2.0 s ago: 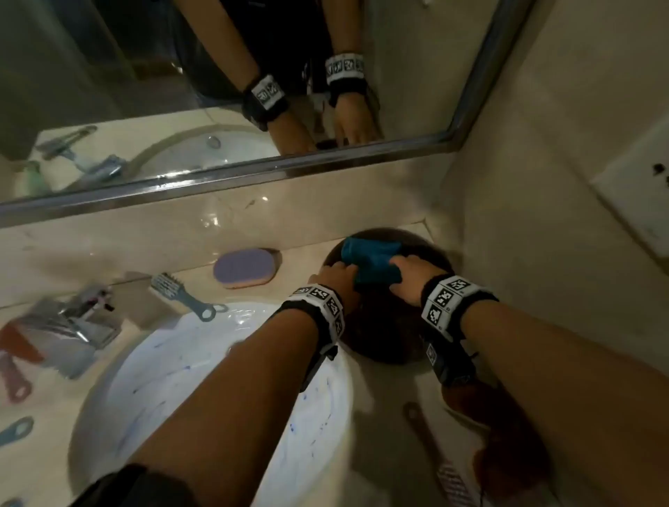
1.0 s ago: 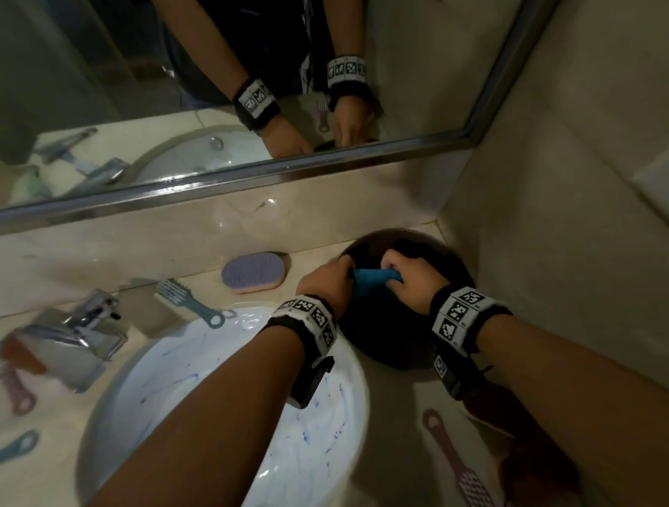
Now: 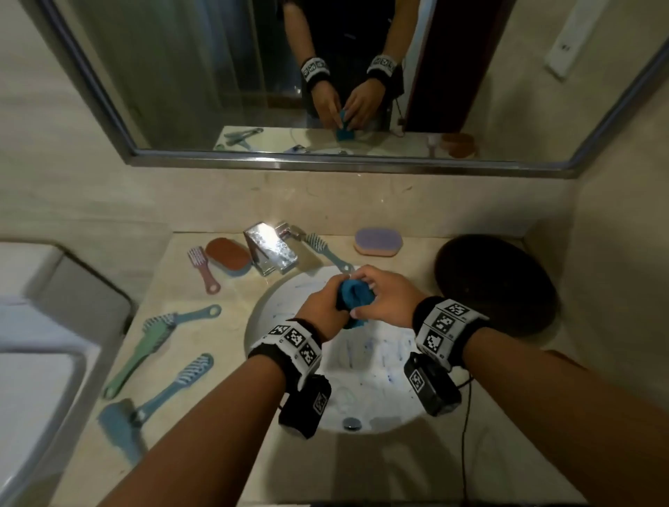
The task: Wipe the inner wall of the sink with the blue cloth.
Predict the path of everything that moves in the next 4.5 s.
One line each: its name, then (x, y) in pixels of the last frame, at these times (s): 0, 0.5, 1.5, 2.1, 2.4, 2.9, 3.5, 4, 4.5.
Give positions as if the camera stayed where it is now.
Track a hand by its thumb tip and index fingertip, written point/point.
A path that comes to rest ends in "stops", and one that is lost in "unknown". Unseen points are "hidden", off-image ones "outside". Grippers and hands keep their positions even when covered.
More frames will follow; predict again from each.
blue cloth: (355, 296) (333, 316) (271, 314) (297, 309) (296, 311) (288, 310) (280, 317) stops
left hand: (349, 309)/(350, 277) (332, 316)/(324, 311) (262, 302)/(261, 300) (242, 307)/(247, 284) (248, 313)/(249, 289) (250, 312)/(250, 288) (252, 303)/(251, 279) (255, 302)/(251, 278) (240, 307)/(245, 278)
right hand: (351, 315)/(351, 284) (334, 317)/(329, 300) (267, 307)/(268, 296) (302, 302)/(295, 294) (301, 305)/(297, 296) (293, 305)/(294, 297) (279, 313)/(282, 304) (284, 308)/(287, 302) (287, 307)/(286, 304)

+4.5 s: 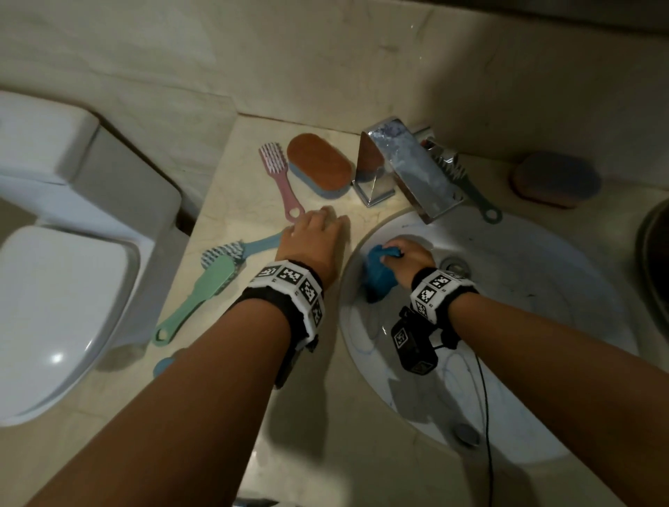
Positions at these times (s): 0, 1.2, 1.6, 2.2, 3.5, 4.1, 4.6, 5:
blue cloth: (377, 271) (368, 300) (365, 292) (363, 293) (362, 295) (359, 313) (362, 325) (362, 308)
left hand: (335, 252)/(344, 209) (334, 277)/(341, 228) stops
right hand: (386, 254)/(384, 248) (366, 303)/(360, 283) (361, 283)/(362, 273) (358, 283)/(358, 269) (357, 282)/(356, 272) (354, 307)/(349, 295) (358, 323)/(352, 315) (355, 301)/(353, 290)

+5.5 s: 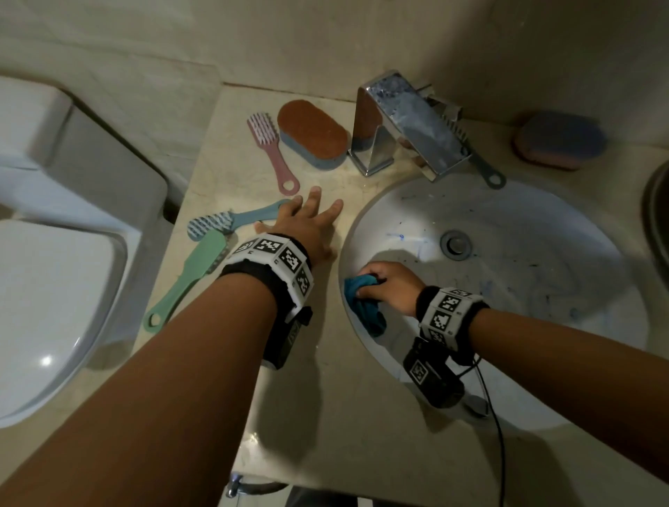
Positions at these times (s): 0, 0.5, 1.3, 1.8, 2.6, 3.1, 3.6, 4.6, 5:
blue cloth: (364, 302) (366, 315) (370, 323) (372, 322) (380, 314) (377, 301) (368, 255) (413, 206) (419, 208)
left hand: (335, 253)/(340, 200) (331, 276)/(332, 219) (337, 278)/(334, 218) (337, 278)/(335, 218) (337, 277)/(335, 216) (339, 269)/(346, 194) (338, 269)/(351, 187) (338, 265)/(354, 180) (338, 265)/(354, 181)
right hand: (353, 292)/(355, 285) (360, 309)/(351, 293) (367, 324)/(358, 313) (372, 323)/(361, 313) (381, 312)/(371, 306) (374, 305)/(366, 300) (367, 249)/(370, 235) (418, 195)/(429, 195) (432, 196)/(441, 194)

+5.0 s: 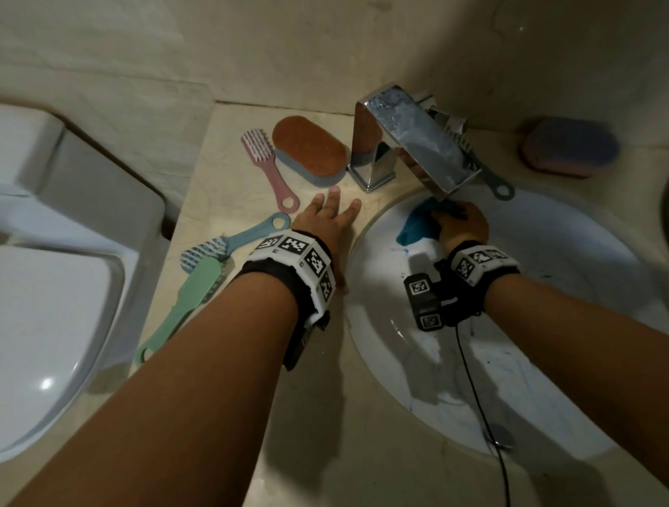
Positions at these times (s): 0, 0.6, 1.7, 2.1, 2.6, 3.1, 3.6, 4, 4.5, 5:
blue cloth: (423, 222) (440, 220) (374, 277) (374, 274) (373, 291) (379, 308) (378, 293) (384, 303) (382, 315) (396, 361)
left hand: (341, 288)/(354, 197) (342, 289)/(355, 197) (341, 288)/(355, 197) (340, 287)/(355, 197) (341, 288)/(354, 196) (341, 288)/(355, 196) (343, 288)/(355, 196) (342, 289)/(355, 195) (343, 290)/(356, 197) (352, 342)/(341, 236)
right hand: (437, 209)/(446, 206) (458, 215)/(465, 212) (371, 271)/(371, 262) (371, 265)/(374, 254) (366, 284)/(373, 277) (375, 311)/(363, 296) (373, 281)/(370, 265) (392, 300)/(376, 288) (384, 305)/(378, 306) (400, 359)/(390, 351)

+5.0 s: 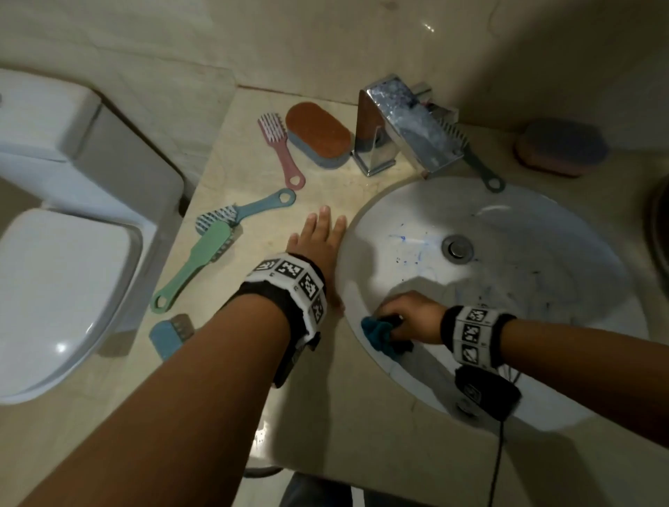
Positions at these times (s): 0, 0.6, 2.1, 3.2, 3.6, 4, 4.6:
blue cloth: (382, 333) (366, 320) (383, 338) (377, 290) (377, 299) (407, 232) (402, 240)
left hand: (341, 308)/(340, 214) (340, 312)/(338, 212) (339, 312)/(339, 212) (332, 304)/(343, 202) (331, 285)/(345, 201) (335, 278)/(345, 201) (336, 272)/(346, 201)
right hand: (385, 331)/(377, 325) (372, 314)/(362, 313) (383, 337)/(371, 326) (376, 288)/(373, 285) (378, 300)/(380, 305) (407, 228)/(412, 221) (405, 234)/(407, 229)

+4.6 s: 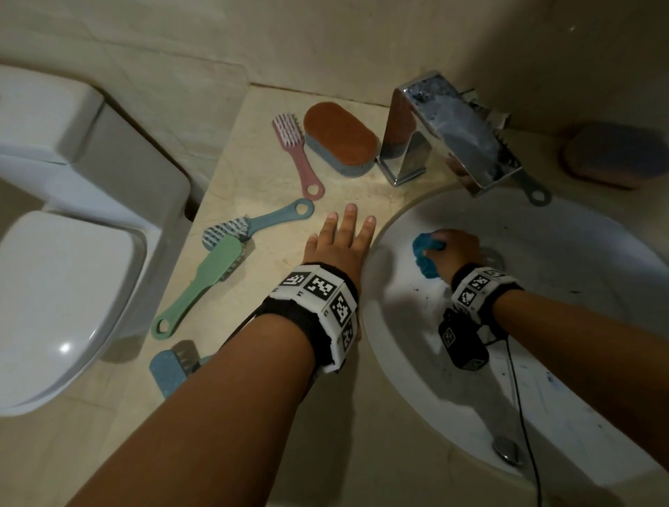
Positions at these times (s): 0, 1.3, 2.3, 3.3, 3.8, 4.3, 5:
blue cloth: (426, 254) (412, 321) (421, 292) (552, 310) (556, 285) (562, 286) (542, 295)
left hand: (358, 293)/(370, 213) (352, 311)/(371, 212) (352, 317)/(372, 213) (526, 309)/(506, 242) (535, 286)/(522, 272) (527, 286)/(554, 256) (520, 265)/(503, 271)
right hand: (430, 248)/(431, 241) (417, 329)/(407, 319) (426, 296)/(419, 287) (595, 293)/(573, 264) (637, 267)/(593, 242) (638, 264)/(583, 210) (602, 267)/(633, 256)

